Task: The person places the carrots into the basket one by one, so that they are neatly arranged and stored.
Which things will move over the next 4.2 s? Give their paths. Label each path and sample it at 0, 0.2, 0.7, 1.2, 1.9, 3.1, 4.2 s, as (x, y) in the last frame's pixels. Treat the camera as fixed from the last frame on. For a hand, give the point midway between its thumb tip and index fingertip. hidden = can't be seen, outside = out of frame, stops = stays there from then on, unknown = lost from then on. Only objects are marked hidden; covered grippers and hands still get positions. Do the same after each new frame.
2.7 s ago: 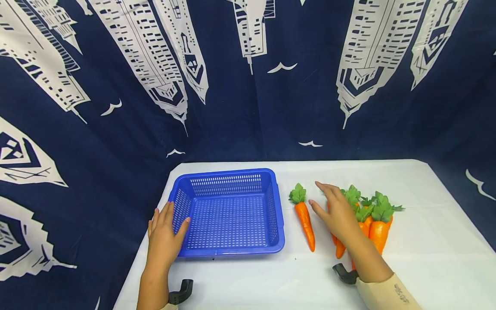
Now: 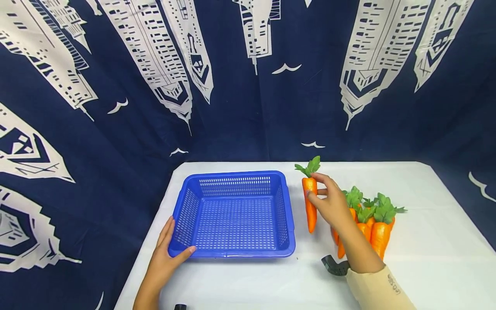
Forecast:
blue plastic basket: (234, 216) (236, 217) (244, 220) (251, 222) stops
orange toy carrot with green leaves: (310, 198) (306, 194) (289, 188) (267, 189) (250, 203) (248, 222) (249, 222)
right hand: (315, 183) (309, 178) (293, 172) (271, 174) (252, 192) (252, 212) (255, 189)

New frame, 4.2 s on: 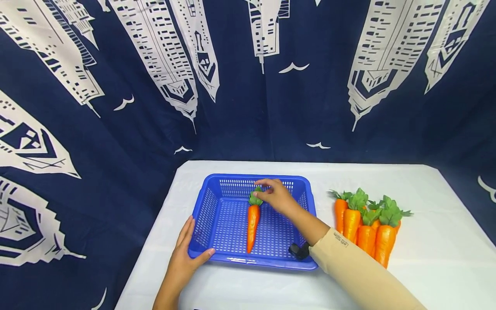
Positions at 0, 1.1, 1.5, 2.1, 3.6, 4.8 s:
right hand: (260, 189) (297, 176) (318, 179) (345, 190) (356, 211) (355, 214)

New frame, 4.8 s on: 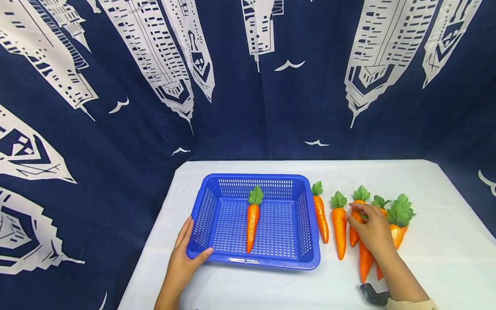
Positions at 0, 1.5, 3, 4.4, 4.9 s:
orange toy carrot with green leaves: (320, 214) (314, 216) (323, 205) (311, 189) (293, 188)
right hand: (354, 211) (320, 209) (330, 193) (317, 177) (299, 176)

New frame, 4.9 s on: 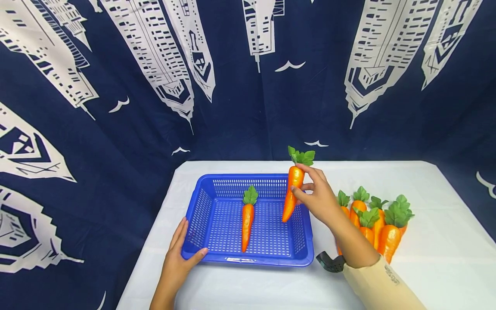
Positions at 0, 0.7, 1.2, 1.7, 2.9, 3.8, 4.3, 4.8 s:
orange toy carrot with green leaves: (293, 188) (272, 189) (262, 195) (256, 202) (257, 221) stops
right hand: (298, 177) (276, 178) (266, 185) (258, 194) (259, 212) (262, 183) (272, 172) (312, 169)

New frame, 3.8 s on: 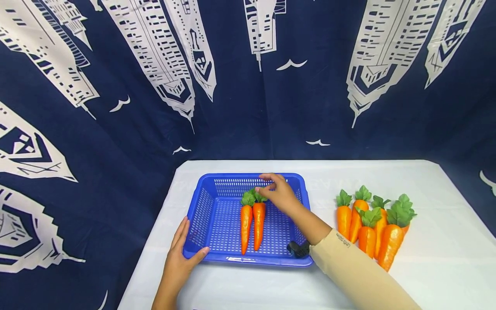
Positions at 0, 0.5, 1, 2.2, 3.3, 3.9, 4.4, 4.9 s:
orange toy carrot with green leaves: (343, 220) (343, 220) (343, 220) (343, 220) (338, 227) (330, 225) (330, 223) (331, 215)
right hand: (263, 183) (274, 172) (314, 168) (346, 197) (334, 209) (332, 213) (333, 211) (334, 202)

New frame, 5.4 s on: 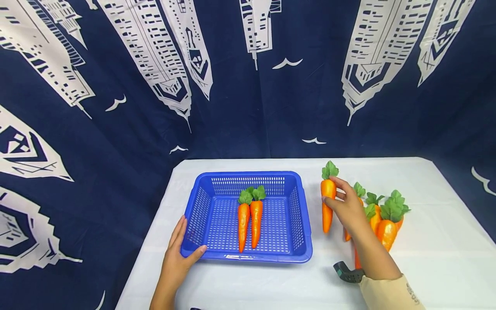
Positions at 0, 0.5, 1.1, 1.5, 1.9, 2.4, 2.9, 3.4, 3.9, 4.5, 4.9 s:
orange toy carrot with green leaves: (328, 200) (316, 188) (295, 184) (277, 184) (266, 188) (256, 195) (252, 202) (251, 208) (249, 214) (247, 220) (247, 220)
right hand: (332, 186) (321, 174) (299, 170) (279, 172) (269, 174) (260, 183) (255, 191) (254, 198) (252, 203) (252, 208) (253, 203)

